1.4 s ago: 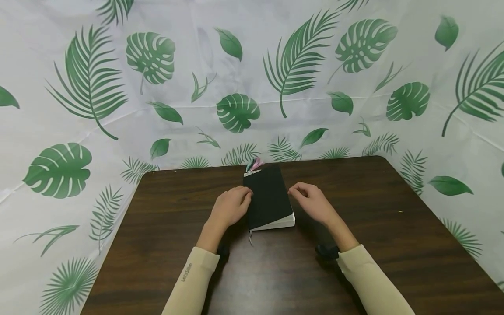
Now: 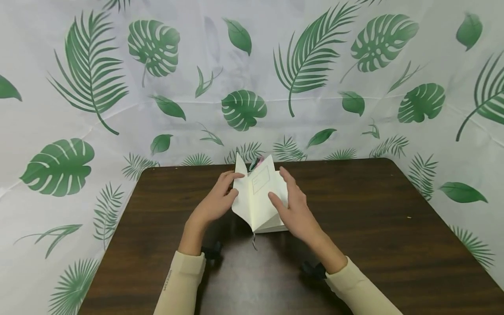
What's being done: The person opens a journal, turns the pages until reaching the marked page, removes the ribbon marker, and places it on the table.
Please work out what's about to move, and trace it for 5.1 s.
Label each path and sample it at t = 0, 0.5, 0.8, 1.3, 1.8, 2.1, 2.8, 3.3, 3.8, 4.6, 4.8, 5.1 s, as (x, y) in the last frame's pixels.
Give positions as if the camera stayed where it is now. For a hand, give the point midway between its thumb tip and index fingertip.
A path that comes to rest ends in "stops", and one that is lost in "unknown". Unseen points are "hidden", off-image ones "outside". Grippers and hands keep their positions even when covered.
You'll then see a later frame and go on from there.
left hand: (242, 183) (229, 184) (232, 188) (231, 189) (230, 192) (230, 192) (232, 193) (231, 191) (228, 184) (220, 181) stops
right hand: (274, 183) (258, 195) (248, 209) (260, 219) (270, 220) (271, 220) (273, 212) (258, 201) (237, 226) (261, 222) (266, 223) (269, 222)

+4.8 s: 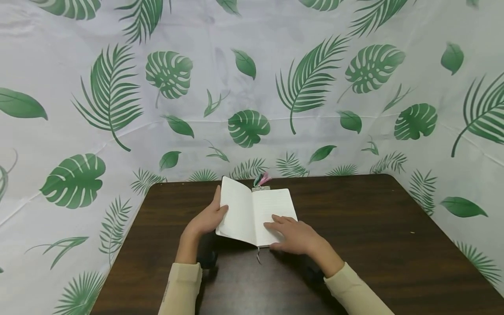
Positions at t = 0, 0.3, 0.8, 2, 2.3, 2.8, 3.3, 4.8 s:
right hand: (270, 235) (273, 235) (274, 234) (273, 208) (255, 226) (250, 239) (254, 238) (277, 235)

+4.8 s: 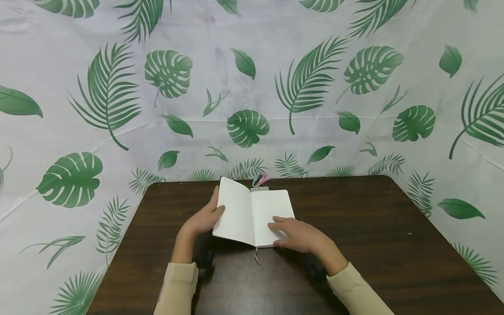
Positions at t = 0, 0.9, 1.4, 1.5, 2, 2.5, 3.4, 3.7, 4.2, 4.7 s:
right hand: (275, 234) (275, 234) (277, 235) (277, 235) (280, 235) (281, 224) (261, 227) (256, 236) (257, 241) (267, 237)

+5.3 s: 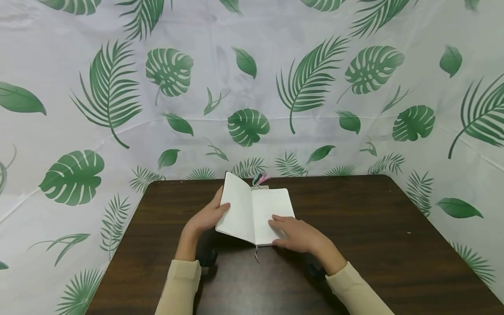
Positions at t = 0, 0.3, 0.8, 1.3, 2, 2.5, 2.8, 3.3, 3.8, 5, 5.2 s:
right hand: (273, 232) (274, 232) (274, 232) (276, 230) (277, 217) (269, 210) (258, 227) (253, 238) (256, 237) (274, 214) (272, 218)

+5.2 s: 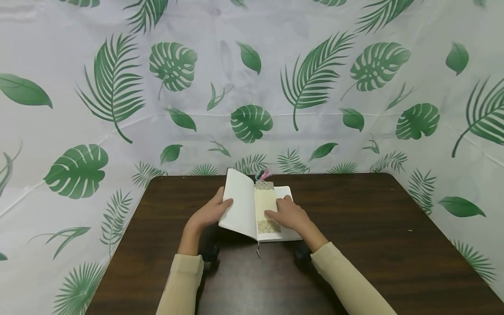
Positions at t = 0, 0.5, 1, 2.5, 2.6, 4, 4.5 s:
cream bookmark with light blue tassel: (267, 207) (266, 205) (270, 202) (305, 199) stops
right hand: (274, 214) (274, 204) (281, 200) (321, 196) (320, 194) (268, 227) (271, 229)

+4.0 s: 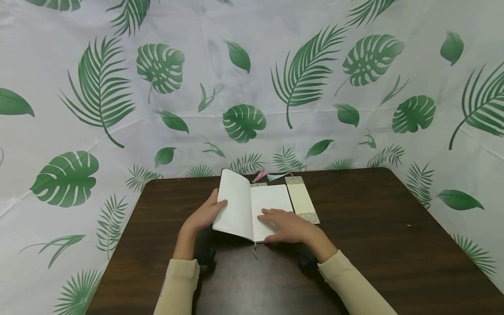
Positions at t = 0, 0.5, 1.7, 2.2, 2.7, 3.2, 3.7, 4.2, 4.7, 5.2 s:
right hand: (264, 228) (266, 229) (270, 232) (278, 232) (280, 212) (267, 203) (255, 225) (258, 228) (267, 230) (271, 229)

